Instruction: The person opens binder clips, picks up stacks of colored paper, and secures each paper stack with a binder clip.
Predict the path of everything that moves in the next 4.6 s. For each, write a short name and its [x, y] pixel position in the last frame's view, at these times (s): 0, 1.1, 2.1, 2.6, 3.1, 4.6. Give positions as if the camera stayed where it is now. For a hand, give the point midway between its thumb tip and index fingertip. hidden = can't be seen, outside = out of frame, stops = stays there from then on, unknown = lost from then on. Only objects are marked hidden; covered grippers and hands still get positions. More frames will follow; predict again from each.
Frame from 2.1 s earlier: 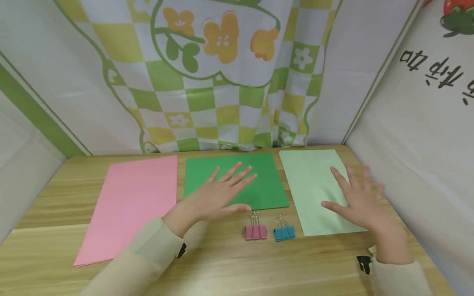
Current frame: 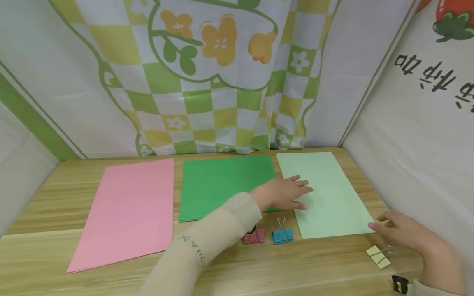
yellow binder clip: [379, 257] [379, 257] hidden [378, 243] hidden [375, 239]
left hand: [302, 197] [298, 202] [293, 184] [297, 185] [296, 184] [283, 190]

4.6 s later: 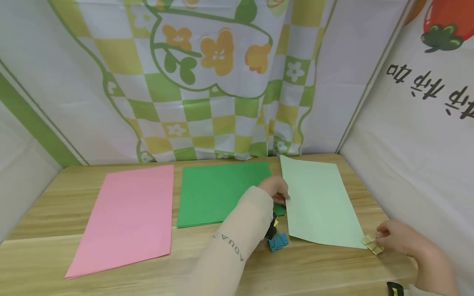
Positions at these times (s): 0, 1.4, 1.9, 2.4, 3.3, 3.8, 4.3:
pale green paper stack: [319, 199] [311, 183] [302, 179] [288, 173] [260, 177] [251, 176] [243, 173]
yellow binder clip: [373, 244] [369, 215] [361, 201] [354, 188] [320, 172] [310, 168] [304, 169]
left hand: [281, 195] [270, 177] [258, 175] [243, 172] [212, 183] [202, 186] [195, 184]
right hand: [366, 233] [365, 211] [357, 197] [350, 184] [317, 169] [308, 168] [303, 168]

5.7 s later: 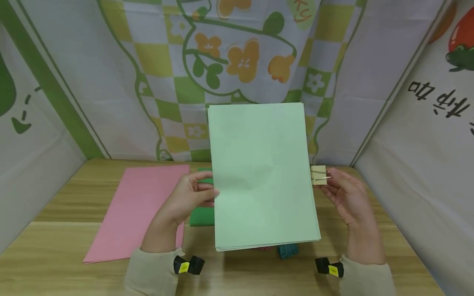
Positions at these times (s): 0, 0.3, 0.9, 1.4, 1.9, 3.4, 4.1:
pale green paper stack: [261, 173] [262, 173] [263, 174] [265, 174] [264, 173] [295, 169] [318, 171]
yellow binder clip: [319, 175] [319, 175] [314, 176] [311, 176] [306, 176] [337, 175] [360, 176]
left hand: [210, 180] [211, 180] [212, 181] [213, 182] [213, 182] [248, 178] [269, 177]
right hand: [319, 172] [319, 172] [314, 172] [309, 172] [306, 173] [334, 171] [358, 171]

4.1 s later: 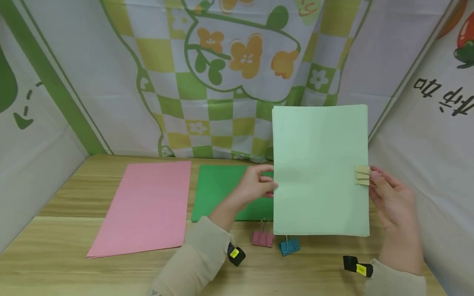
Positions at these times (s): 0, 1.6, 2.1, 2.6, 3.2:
pale green paper stack: [321, 169] [346, 185] [351, 192] [348, 199] [345, 204]
yellow binder clip: [363, 175] [385, 186] [384, 191] [383, 196] [375, 199]
left hand: [271, 175] [299, 186] [305, 189] [303, 196] [304, 199]
right hand: [361, 170] [382, 179] unknown

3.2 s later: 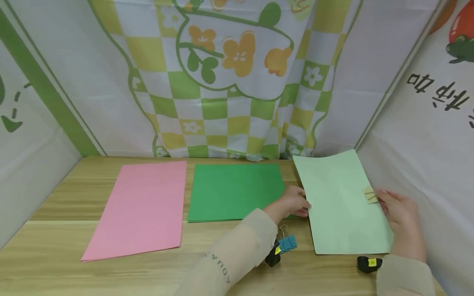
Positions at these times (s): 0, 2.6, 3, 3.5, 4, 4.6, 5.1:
pale green paper stack: [341, 201] [338, 213] stops
yellow binder clip: [370, 196] [367, 207] stops
left hand: [300, 197] [298, 191] [278, 178] [252, 181] [238, 192] [236, 199] [235, 203]

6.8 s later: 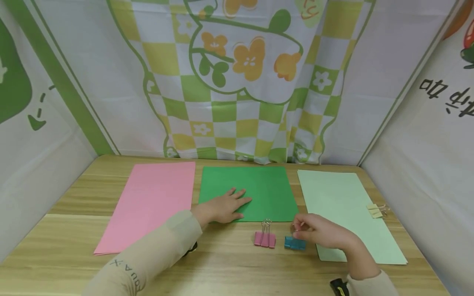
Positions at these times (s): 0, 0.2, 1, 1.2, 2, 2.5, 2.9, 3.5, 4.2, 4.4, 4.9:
blue binder clip: [295, 243] [294, 238] [297, 209] [298, 202] [305, 183] stops
right hand: [289, 232] [289, 227] [295, 204] [296, 198] [303, 181] stops

